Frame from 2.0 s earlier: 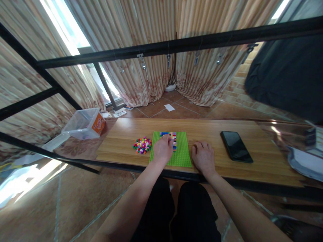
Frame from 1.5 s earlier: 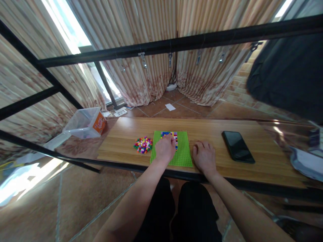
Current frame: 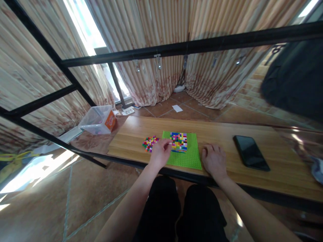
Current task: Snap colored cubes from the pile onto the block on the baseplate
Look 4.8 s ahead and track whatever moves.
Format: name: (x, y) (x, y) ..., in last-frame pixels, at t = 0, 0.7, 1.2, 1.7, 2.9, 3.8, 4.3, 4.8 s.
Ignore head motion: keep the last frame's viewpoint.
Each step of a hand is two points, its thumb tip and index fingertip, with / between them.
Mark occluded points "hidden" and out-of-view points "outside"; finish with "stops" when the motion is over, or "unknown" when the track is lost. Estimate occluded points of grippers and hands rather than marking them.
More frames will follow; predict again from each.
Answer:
left hand: (170, 145)/(173, 144) (180, 145)/(183, 142) (180, 143)/(182, 145) (180, 144)/(182, 141) (177, 140)/(181, 140) (180, 143)/(182, 145) (154, 153)/(154, 152) (153, 151)/(154, 152)

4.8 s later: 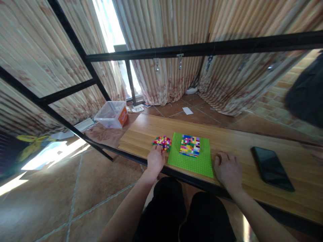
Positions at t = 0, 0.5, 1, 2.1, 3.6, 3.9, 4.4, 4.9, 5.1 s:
left hand: (162, 151)/(163, 152) (164, 151)/(165, 150) (165, 151)/(167, 150) (164, 149)/(166, 148) (192, 146)/(195, 147) (192, 146)/(194, 148) (188, 145)/(189, 146) (191, 145)/(195, 147) (190, 145)/(194, 145)

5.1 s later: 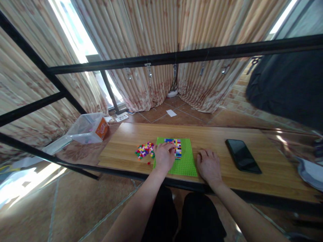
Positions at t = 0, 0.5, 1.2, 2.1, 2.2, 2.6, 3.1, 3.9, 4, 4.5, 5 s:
small red cube: (149, 163) (149, 163) (149, 163) (153, 160) (158, 157) (171, 148) (173, 149) hidden hidden hidden hidden
left hand: (173, 149)/(177, 148) (171, 154)/(176, 148) (171, 159)/(176, 148) (153, 162)/(156, 161) (157, 159)/(161, 159) (170, 151)/(173, 148) (173, 150)/(173, 147) (170, 156)/(175, 149) (171, 156)/(175, 149) (172, 158)/(175, 150) (149, 146)/(153, 142)

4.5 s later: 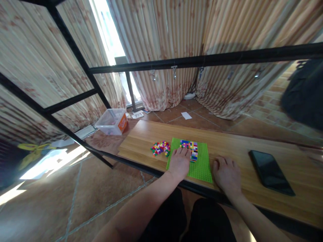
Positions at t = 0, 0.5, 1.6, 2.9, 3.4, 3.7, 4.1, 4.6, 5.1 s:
small red cube: hidden hidden (170, 144) (187, 147) (187, 148) (188, 149) stops
small red cube: hidden hidden hidden hidden hidden hidden hidden (154, 156) (161, 154)
left hand: (186, 158)/(191, 152) (164, 144)/(168, 141) (170, 146)/(171, 146) (186, 153)/(186, 147) (185, 154)/(187, 149) (184, 155)/(187, 150) (165, 155)/(169, 147) (155, 158)/(154, 156) (161, 156)/(164, 156)

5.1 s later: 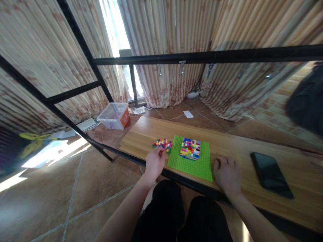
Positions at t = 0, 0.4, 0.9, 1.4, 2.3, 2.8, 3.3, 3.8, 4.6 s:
small red cube: (163, 151) (181, 147) (186, 144) hidden hidden hidden hidden hidden hidden
small colored cube: hidden hidden hidden hidden hidden hidden hidden (154, 148) (162, 149)
left hand: (163, 153)/(165, 152) (178, 148)/(184, 149) (182, 148)/(187, 146) (185, 147)/(189, 143) (182, 147)/(187, 142) (182, 153)/(188, 146) (183, 154)/(189, 147) (156, 154)/(158, 150) (161, 151)/(163, 151)

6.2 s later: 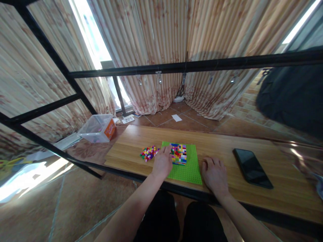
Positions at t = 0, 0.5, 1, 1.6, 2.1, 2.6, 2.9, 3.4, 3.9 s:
small colored cube: hidden (146, 161) (146, 161) (146, 160) (168, 155) (175, 152) hidden hidden hidden
left hand: (169, 154)/(173, 146) (173, 157)/(174, 151) (173, 159)/(172, 150) (146, 162)/(146, 163) (167, 156)/(170, 158) (174, 153)/(176, 154) (174, 153)/(176, 153) (174, 153)/(175, 154) (173, 156)/(177, 156)

